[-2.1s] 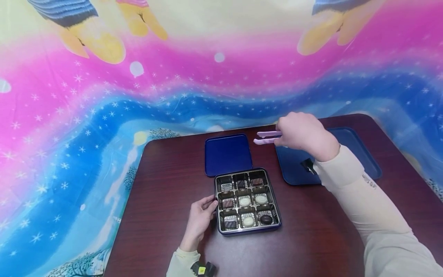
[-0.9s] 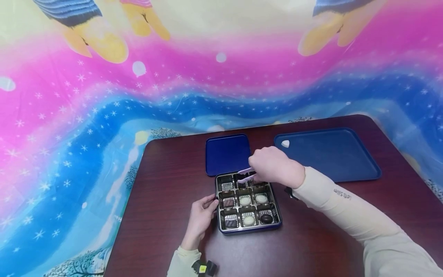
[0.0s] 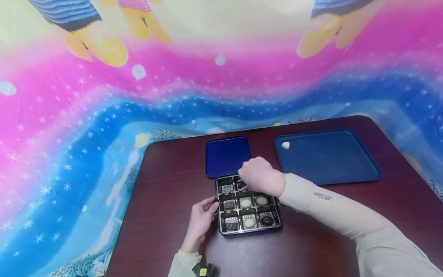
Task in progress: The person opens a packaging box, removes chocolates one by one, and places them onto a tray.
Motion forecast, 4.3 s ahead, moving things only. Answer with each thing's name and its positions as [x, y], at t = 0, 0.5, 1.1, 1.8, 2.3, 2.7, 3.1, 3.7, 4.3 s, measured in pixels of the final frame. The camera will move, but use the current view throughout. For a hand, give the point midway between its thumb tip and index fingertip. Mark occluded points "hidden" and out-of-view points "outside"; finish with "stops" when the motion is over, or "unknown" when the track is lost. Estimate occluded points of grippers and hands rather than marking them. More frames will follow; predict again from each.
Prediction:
lilac plastic tongs: [243, 184] [241, 184] [241, 186] [241, 186] [243, 184] [247, 178] [270, 155] [301, 151] [299, 155]
dark square chocolate: [241, 185] [241, 185] [241, 185] [240, 188] [241, 186] [241, 181] [259, 156] [292, 152] [290, 155]
right hand: [251, 182] [248, 186] [247, 189] [248, 188] [254, 181] [260, 179] [283, 159] [309, 154] [308, 157]

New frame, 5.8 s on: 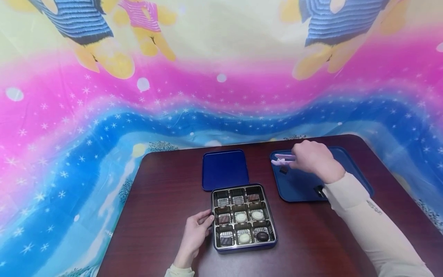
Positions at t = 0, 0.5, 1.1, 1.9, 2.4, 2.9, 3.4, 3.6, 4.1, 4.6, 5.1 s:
lilac plastic tongs: [287, 159] [269, 169] [261, 186] [259, 193] [256, 195] [255, 195] [255, 195] [255, 195] [255, 195] [257, 191] [268, 177]
brown rectangular chocolate: [253, 198] [253, 198] [253, 198] [253, 198] [253, 198] [253, 198] [253, 197] [253, 197] [252, 197] [252, 193] [260, 178]
right hand: [296, 166] [277, 172] [272, 188] [271, 192] [266, 192] [264, 193] [264, 193] [264, 193] [264, 194] [268, 190] [281, 179]

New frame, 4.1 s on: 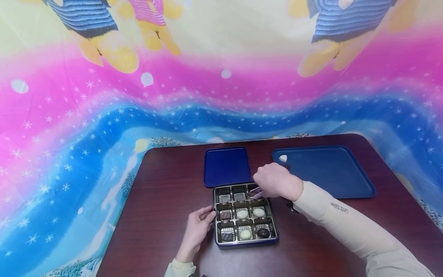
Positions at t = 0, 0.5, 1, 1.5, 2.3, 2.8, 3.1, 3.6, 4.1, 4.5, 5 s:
lilac plastic tongs: [258, 192] [259, 189] [271, 175] [289, 165] [295, 172] [294, 172] [294, 172] [294, 171] [290, 163] [275, 168] [250, 188]
brown rectangular chocolate: [255, 194] [254, 190] [262, 176] [280, 165] [287, 173] stops
right hand: [267, 191] [271, 188] [284, 177] [298, 170] [301, 174] [300, 173] [301, 174] [301, 174] [301, 170] [287, 174] [265, 191]

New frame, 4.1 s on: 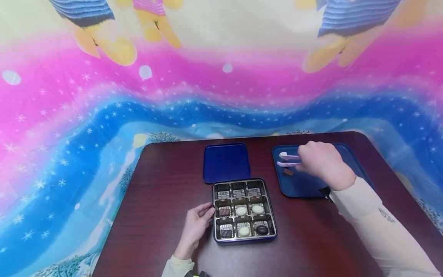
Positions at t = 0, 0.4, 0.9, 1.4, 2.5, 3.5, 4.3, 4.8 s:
lilac plastic tongs: [291, 161] [277, 167] [251, 187] [235, 203] [222, 208] [221, 209] [221, 210] [223, 212]
right hand: [303, 168] [288, 172] [265, 190] [249, 207] [231, 212] [228, 213] [229, 212] [230, 210]

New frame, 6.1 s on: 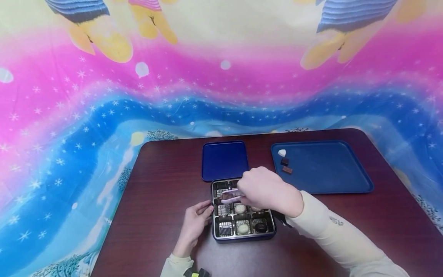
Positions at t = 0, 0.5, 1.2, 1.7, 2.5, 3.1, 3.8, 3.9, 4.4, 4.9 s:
lilac plastic tongs: [234, 196] [253, 182] [283, 169] [294, 173] [297, 178] [297, 175] [278, 174] [274, 176] [260, 190] [252, 202]
ridged milk chocolate: [227, 196] [244, 182] [274, 167] [285, 172] [290, 178] stops
right hand: [249, 198] [266, 186] [295, 176] [305, 180] [307, 184] [306, 182] [287, 180] [283, 183] [272, 195] [263, 207]

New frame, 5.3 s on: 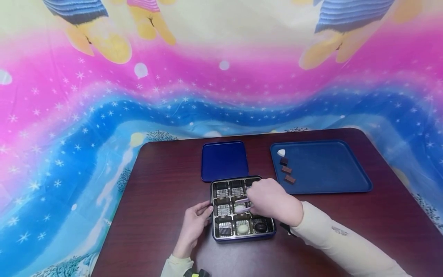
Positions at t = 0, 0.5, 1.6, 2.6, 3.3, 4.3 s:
lilac plastic tongs: [244, 205] [241, 206] [241, 206] [247, 191] [247, 198] [274, 165]
white oval chocolate: [239, 209] [239, 209] [240, 209] [238, 196] [239, 203] [261, 169]
right hand: [257, 207] [251, 207] [249, 208] [261, 196] [259, 202] [284, 171]

